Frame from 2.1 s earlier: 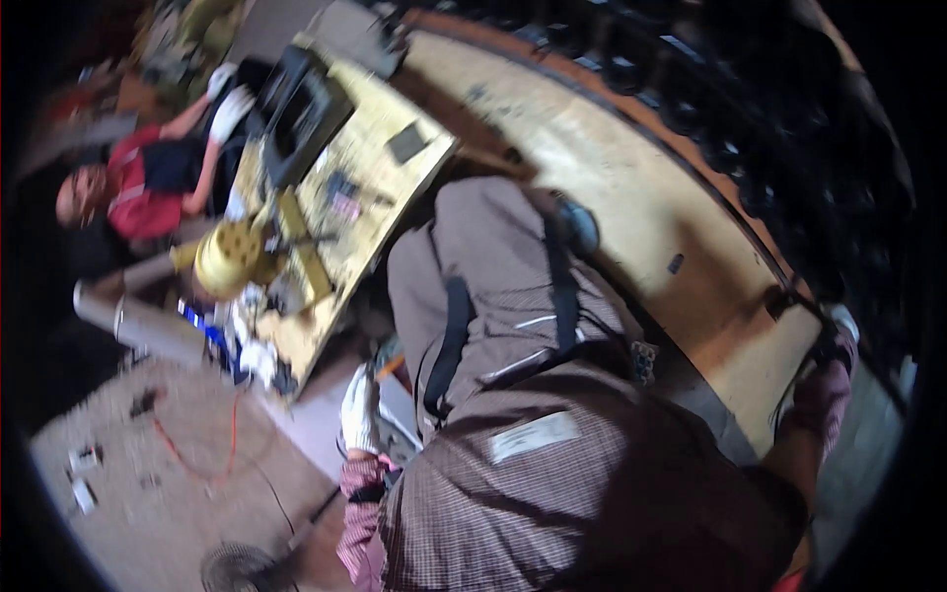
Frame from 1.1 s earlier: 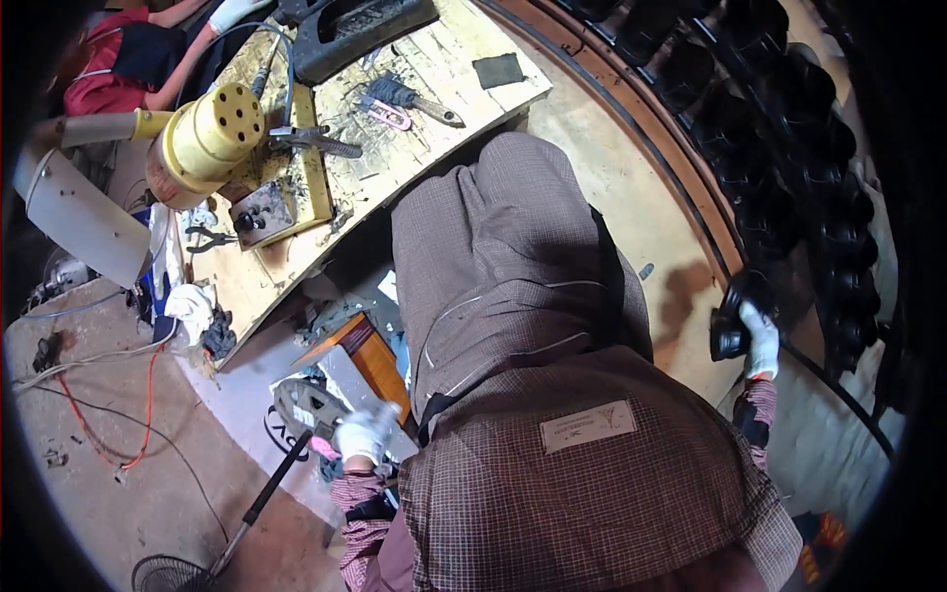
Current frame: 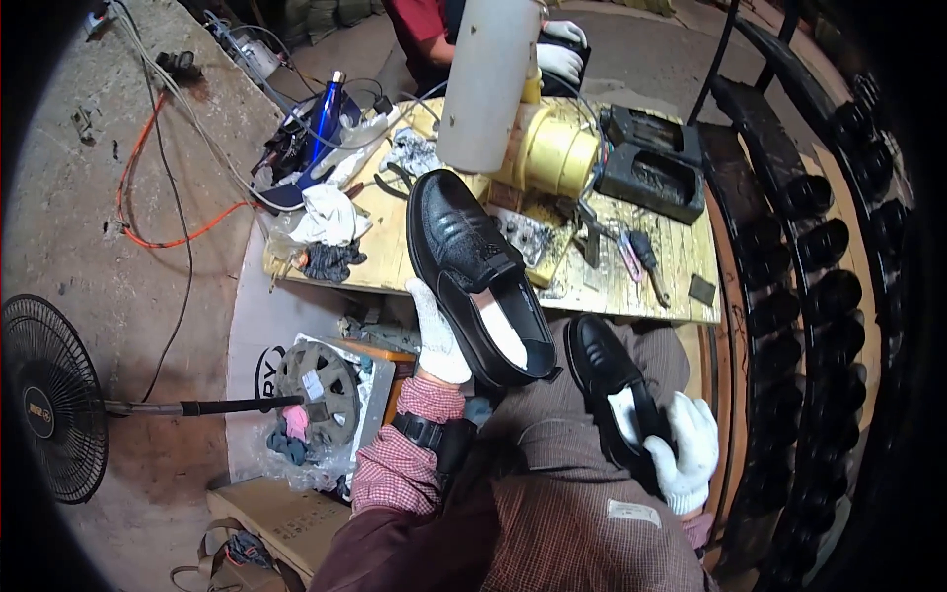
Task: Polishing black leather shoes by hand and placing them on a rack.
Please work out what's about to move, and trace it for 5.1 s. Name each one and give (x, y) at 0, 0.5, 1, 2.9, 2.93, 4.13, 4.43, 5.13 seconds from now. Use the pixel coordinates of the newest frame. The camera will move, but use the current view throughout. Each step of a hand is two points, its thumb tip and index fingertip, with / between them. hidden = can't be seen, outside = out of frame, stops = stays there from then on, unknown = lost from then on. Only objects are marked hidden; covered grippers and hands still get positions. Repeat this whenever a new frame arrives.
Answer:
black leather loafer: (473, 275) (462, 241) (481, 292) (544, 372) (547, 375) (524, 369) (496, 333) (547, 368)
small dark square pad: (701, 289) (701, 289) hidden hidden hidden (688, 286) stops
left hand: (403, 279)/(472, 249) (387, 249)/(460, 216) (399, 304)/(493, 279) (498, 357)/(536, 367) (504, 361)/(541, 372) (463, 358)/(527, 355) (426, 331)/(503, 317) (485, 347)/(558, 361)
right hand: (649, 441)/(675, 403) (688, 408)/(708, 374) (652, 290)/(660, 247) (698, 297)/(701, 273) (696, 301)/(695, 281) (687, 304)/(689, 283) (690, 314)/(697, 277) (654, 311)/(668, 273)

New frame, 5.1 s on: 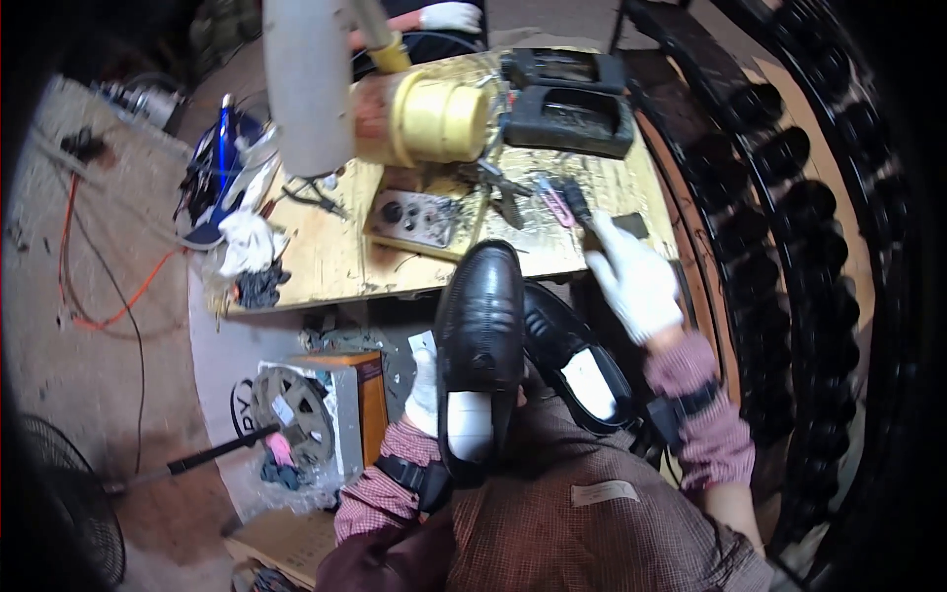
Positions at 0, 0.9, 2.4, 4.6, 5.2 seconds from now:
black leather loafer: (479, 355) (493, 367) (551, 285) (519, 307) (525, 323)
black leather loafer: (574, 360) (574, 360) (473, 340) (345, 218) (262, 249)
small polish brush: (580, 209) (537, 309) (602, 216) stops
left hand: (412, 345)/(499, 339) (438, 365)/(483, 354) (389, 369)/(468, 317) (322, 224)/(376, 190) (240, 274)/(280, 216)
right hand: (597, 262)/(604, 217) (570, 323)/(572, 268) (530, 395)/(517, 314) (549, 405)/(522, 390) (554, 430)/(553, 405)

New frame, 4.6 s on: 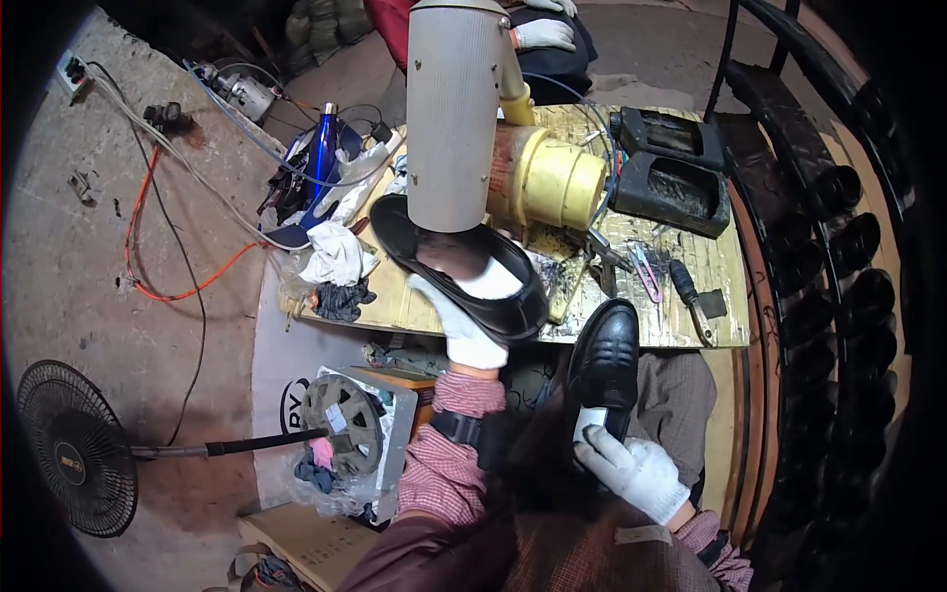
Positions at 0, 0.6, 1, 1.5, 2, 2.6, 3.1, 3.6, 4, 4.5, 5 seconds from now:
black leather loafer: (602, 377) (608, 397) (711, 381) outside (764, 590) (776, 577) (776, 577) hidden hidden hidden hidden
black leather loafer: (459, 269) (365, 281) (662, 452) (778, 567) (766, 563) (785, 552) (785, 552) hidden hidden hidden hidden
black leather loafer: hidden hidden hidden hidden (763, 516) (761, 489) (638, 429) (498, 346) (476, 284) (465, 317) (504, 336)
black leather loafer: hidden hidden hidden hidden (758, 539) (773, 521) (730, 429) (619, 393) (643, 433) stops
left hand: (422, 258)/(480, 235) (330, 291)/(378, 240) (565, 378)/(597, 377) (676, 405)/(671, 381) (628, 401)/(631, 360) (578, 433)/(607, 405) (568, 429)/(593, 394) (424, 365)/(489, 320) (401, 299)/(469, 255) (436, 315)/(471, 285) (428, 334)/(516, 310)
right hand: (604, 468)/(582, 451) (603, 493)/(608, 470) (607, 550)/(616, 510) (747, 561)/(743, 559) (754, 549)/(774, 550) (742, 502)/(752, 503) (652, 553)/(665, 506) (628, 483)/(602, 460) (648, 458)/(668, 415) (662, 444)/(674, 395) (698, 355)/(709, 314)

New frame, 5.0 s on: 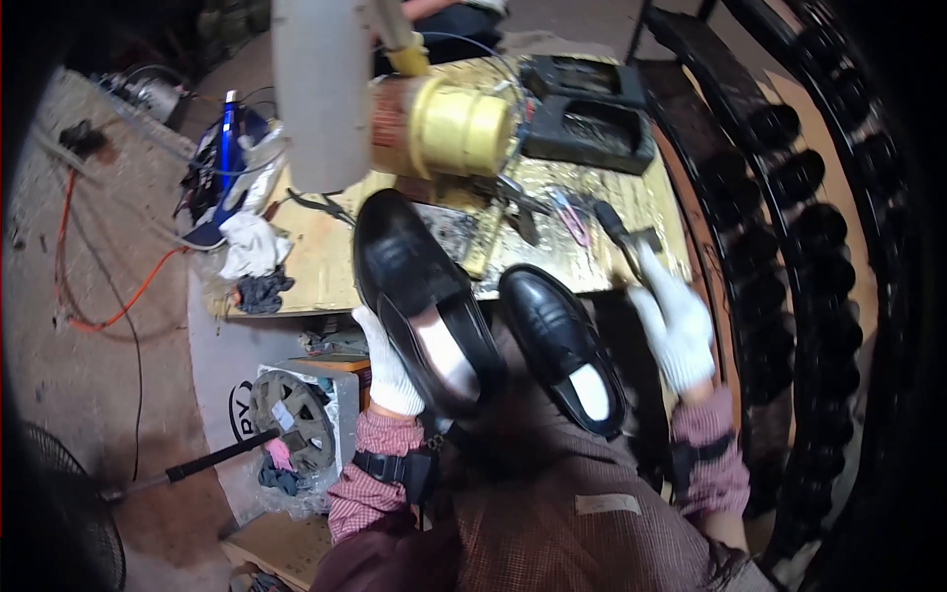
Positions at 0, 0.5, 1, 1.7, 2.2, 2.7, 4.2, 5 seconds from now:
black leather loafer: (425, 300) (518, 376) (517, 374) (527, 369) (530, 391) (514, 382) (507, 376) (387, 337)
black leather loafer: (562, 348) (562, 348) (562, 348) (562, 348) (562, 348) (562, 348) (562, 348) (571, 320)
small polish brush: (617, 232) (623, 238) (602, 246) (594, 260) (585, 321) (596, 258) (550, 333) (606, 238)
left hand: (344, 311)/(433, 271) (459, 356)/(516, 348) (455, 357)/(518, 353) (466, 344)/(524, 342) (475, 371)/(520, 365) (462, 368)/(506, 361) (423, 365)/(512, 364) (377, 338)/(439, 322)
right hand: (638, 295)/(644, 252) (636, 272)/(643, 220) (625, 267)/(623, 225) (633, 289)/(629, 245) (615, 361)/(610, 316) (618, 300)/(616, 249) (580, 381)/(583, 327) (593, 372)/(617, 306)

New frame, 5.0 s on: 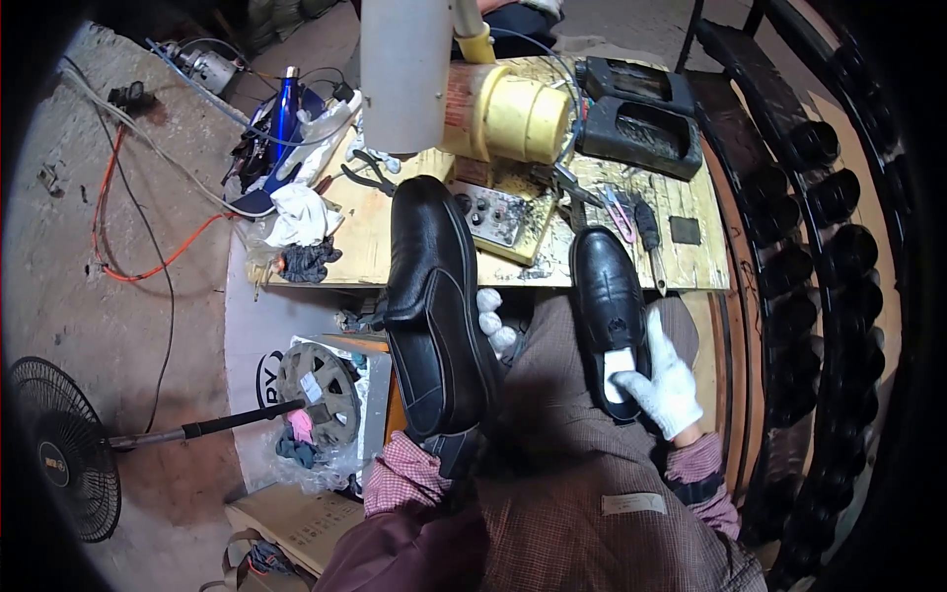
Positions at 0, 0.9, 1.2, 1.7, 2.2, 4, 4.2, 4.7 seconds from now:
black leather loafer: (436, 306) (589, 339) stops
black leather loafer: (610, 318) (493, 303) (452, 251) (424, 228) (439, 242) (570, 399) (552, 420) (438, 297)
left hand: (424, 310)/(487, 300) (430, 322)/(529, 304) (397, 268)/(464, 234) (396, 245)/(443, 218) (397, 253)/(456, 213) (526, 439)/(561, 389) (528, 416)/(556, 378) (447, 302)/(489, 299)
right hand: (627, 369)/(656, 307) (570, 372)/(576, 300) (643, 352)/(653, 300) (656, 355)/(668, 311) (654, 360)/(662, 318) (569, 363)/(548, 330) (603, 337)/(588, 301) (604, 408)/(640, 338)

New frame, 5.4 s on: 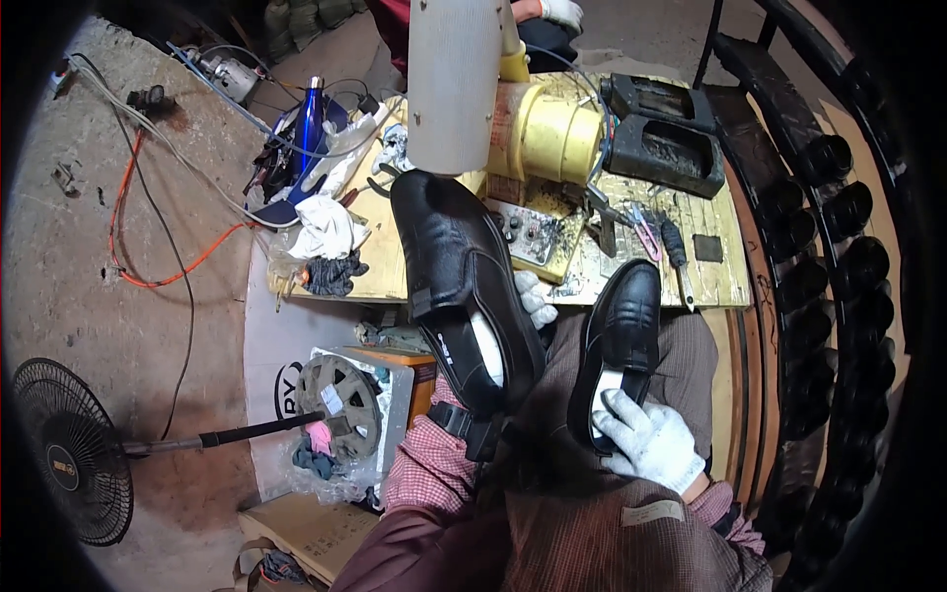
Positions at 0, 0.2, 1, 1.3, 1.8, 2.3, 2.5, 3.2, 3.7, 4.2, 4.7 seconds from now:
black leather loafer: (617, 352) (617, 354) (642, 347) (541, 335) (459, 272) (420, 232) (456, 287) (577, 330) (616, 333) (696, 360) (780, 455)
black leather loafer: (463, 289) (449, 259) (586, 304) (631, 320) (619, 348) (618, 349) (642, 359) (788, 386) (793, 475) (815, 432) (815, 432)
left hand: (468, 290)/(514, 275) (438, 264)/(492, 244) (575, 364)/(590, 357) (494, 345)/(568, 336) (444, 271)/(482, 241) (368, 235)/(404, 194) (389, 302)/(449, 258) (542, 310)/(606, 313) (610, 311)/(655, 341) (711, 339)/(706, 348) (635, 321)/(644, 307)
right hand: (609, 462)/(602, 419) (606, 462)/(606, 421) (649, 503)/(657, 460) (597, 474)/(577, 437) (620, 459)/(596, 433) (606, 466)/(612, 435) (646, 506)/(645, 467) (724, 518)/(747, 484) (770, 488)/(778, 488) (675, 484)/(706, 436) (753, 476)/(767, 472)

